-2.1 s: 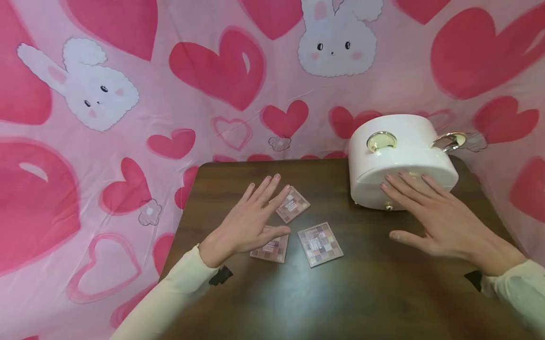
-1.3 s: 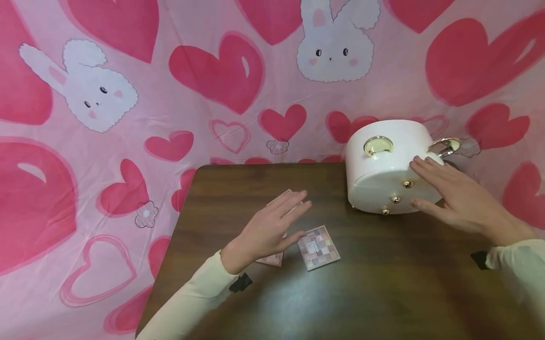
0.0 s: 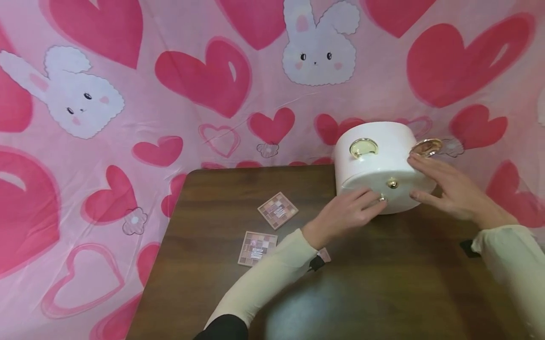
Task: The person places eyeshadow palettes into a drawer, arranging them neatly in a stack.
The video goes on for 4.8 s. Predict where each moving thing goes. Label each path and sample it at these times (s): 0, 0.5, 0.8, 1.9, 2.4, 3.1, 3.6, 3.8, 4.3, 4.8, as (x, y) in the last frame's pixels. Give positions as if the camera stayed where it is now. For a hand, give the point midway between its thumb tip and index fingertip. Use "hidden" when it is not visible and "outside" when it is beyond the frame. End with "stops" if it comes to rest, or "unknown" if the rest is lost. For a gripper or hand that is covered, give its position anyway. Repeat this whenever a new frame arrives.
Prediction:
white drawer with gold knob: (388, 180) (387, 179) (388, 178) (390, 180) (394, 192) (398, 202) stops
left hand: (384, 206) (397, 188) (401, 189) (408, 200) (412, 218) (416, 233) (417, 235) (413, 232) (361, 209) (325, 221)
right hand: (414, 179) (414, 180) (414, 179) (421, 172) stops

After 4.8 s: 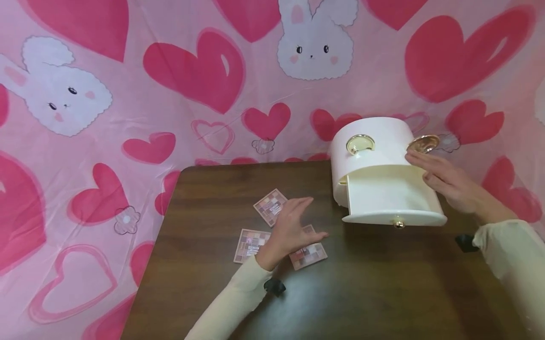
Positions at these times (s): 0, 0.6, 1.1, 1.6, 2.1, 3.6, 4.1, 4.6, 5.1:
square pink eyeshadow palette: (307, 249) (307, 249) (308, 243) (307, 237) (301, 219) (355, 185) (371, 186) (375, 187) (375, 192)
left hand: (321, 219) (304, 240) (298, 253) (297, 246) (290, 225) (343, 187) (359, 186) (372, 187) (379, 191)

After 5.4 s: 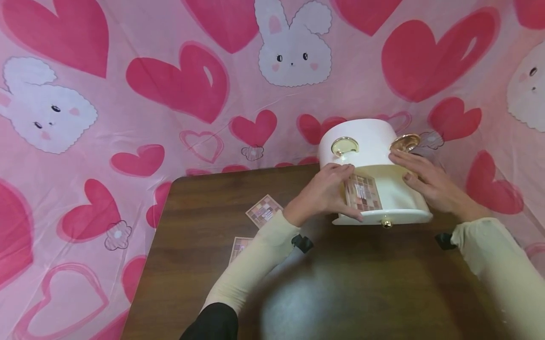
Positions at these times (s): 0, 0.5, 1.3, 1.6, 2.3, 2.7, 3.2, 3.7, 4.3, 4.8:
square pink eyeshadow palette: (265, 212) (265, 212) (265, 212) (265, 212) (265, 212) (262, 213) (265, 213) (267, 211) (271, 203) (286, 196)
left hand: (362, 195) (351, 194) (305, 195) (288, 201) (265, 214) (263, 220) (263, 221) (262, 215) (266, 205) (279, 198)

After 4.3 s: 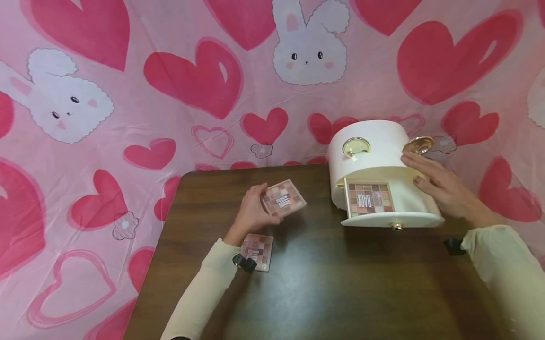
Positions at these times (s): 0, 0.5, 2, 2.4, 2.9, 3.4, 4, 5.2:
square pink eyeshadow palette: (284, 199) (299, 193) (365, 189) (374, 189) (380, 189) (375, 195) stops
left hand: (274, 202) (289, 196) (354, 188) (365, 188) (373, 187) (375, 194) (368, 195) (292, 212)

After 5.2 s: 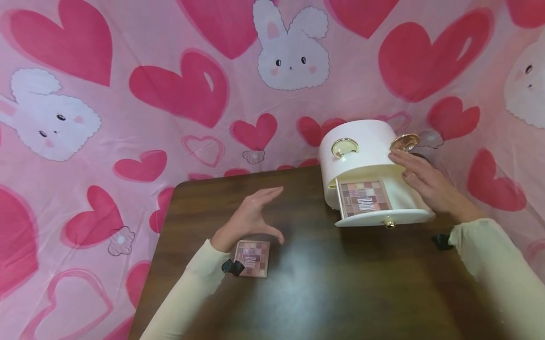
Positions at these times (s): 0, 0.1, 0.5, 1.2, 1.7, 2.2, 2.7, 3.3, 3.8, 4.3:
square pink eyeshadow palette: (251, 258) (251, 258) (251, 258) (251, 258) (249, 260) (251, 249) (255, 234) (267, 217) (290, 206) (313, 196)
left hand: (283, 216) (279, 219) (265, 236) (244, 261) (243, 260) (244, 248) (246, 234) (257, 216) (278, 204) (299, 193)

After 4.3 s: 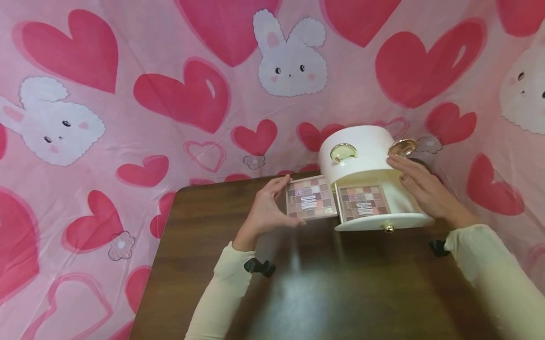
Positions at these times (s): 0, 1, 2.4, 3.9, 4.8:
square pink eyeshadow palette: (311, 198) (349, 195) (369, 197) stops
left hand: (299, 196) (337, 191) (367, 192) (394, 222) (401, 249)

